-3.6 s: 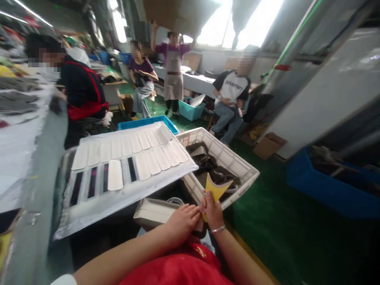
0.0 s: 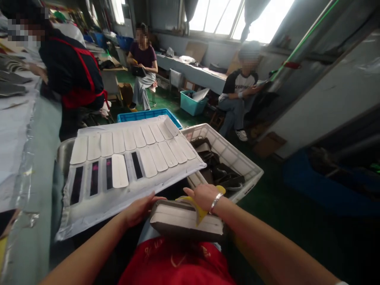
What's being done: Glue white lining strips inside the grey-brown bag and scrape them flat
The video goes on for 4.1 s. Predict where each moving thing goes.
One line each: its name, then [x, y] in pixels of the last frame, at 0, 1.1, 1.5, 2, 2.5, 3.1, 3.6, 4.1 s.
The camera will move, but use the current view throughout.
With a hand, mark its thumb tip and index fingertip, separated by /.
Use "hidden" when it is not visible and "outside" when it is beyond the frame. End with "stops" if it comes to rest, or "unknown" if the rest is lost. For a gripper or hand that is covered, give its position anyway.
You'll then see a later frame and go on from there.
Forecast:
grey-brown bag: [187, 220] [187, 241] [190, 222] [197, 214] [196, 221] [202, 215] [190, 229] [195, 225]
yellow plastic scraper: hidden [136, 258] [141, 246] [151, 237] [154, 235] [169, 225] [209, 238] [254, 216]
left hand: [157, 192]/[167, 199] [140, 204]/[159, 203] [153, 199]/[162, 198] [164, 195]/[168, 199] [173, 204]/[172, 197] [178, 195]/[172, 197] [134, 202]/[140, 202] [218, 242]/[217, 215]

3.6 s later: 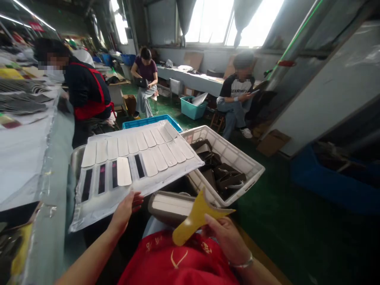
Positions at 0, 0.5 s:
yellow plastic scraper: [198, 216] [244, 202]
left hand: [136, 191]/[142, 193] [209, 224]/[209, 202]
right hand: [207, 215]/[204, 229] [243, 195]/[239, 192]

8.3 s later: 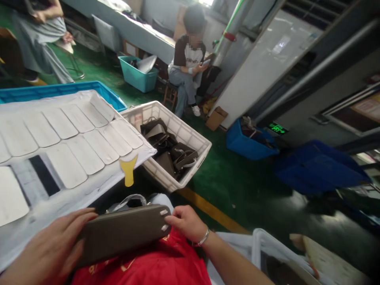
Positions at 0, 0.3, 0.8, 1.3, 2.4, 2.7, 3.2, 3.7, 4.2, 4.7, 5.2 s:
grey-brown bag: [122, 234] [109, 238] [115, 240] [116, 240] [113, 238] [116, 235] [122, 232] [99, 236] [102, 234] [102, 231] [102, 229]
left hand: [102, 236]/[110, 217] [160, 242]/[163, 208] [160, 235]/[164, 209] [161, 234]/[166, 208] [159, 234]/[164, 208] [161, 231]/[164, 206] [52, 250]/[48, 254] [44, 248]/[42, 262] [42, 248]/[37, 261] [48, 244]/[55, 232] [57, 235]/[72, 223]
right hand: [166, 218]/[170, 224] [165, 220]/[171, 226] [168, 221]/[171, 227] [167, 220]/[172, 227] [168, 221]/[171, 230] [168, 218]/[173, 227] [164, 213]/[168, 219] [104, 245]/[108, 204] [58, 279]/[73, 220] [59, 276]/[72, 220] [58, 274]/[73, 218]

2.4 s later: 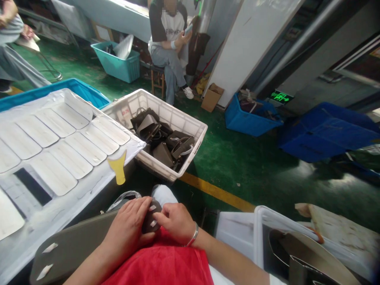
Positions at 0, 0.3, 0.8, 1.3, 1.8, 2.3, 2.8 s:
grey-brown bag: [95, 241] [99, 237] [106, 233] [76, 242] [82, 239] [83, 235] [83, 234]
left hand: [151, 228]/[152, 202] [153, 225]/[153, 200] [25, 264]/[26, 266] [17, 263]/[23, 274] [17, 262]/[19, 273] [26, 256]/[37, 242] [34, 247]/[54, 231]
right hand: [157, 215]/[161, 222] [157, 212]/[163, 219] [151, 207]/[160, 212] [82, 250]/[83, 209] outside/[56, 228] [46, 283]/[55, 228] [45, 281]/[55, 225]

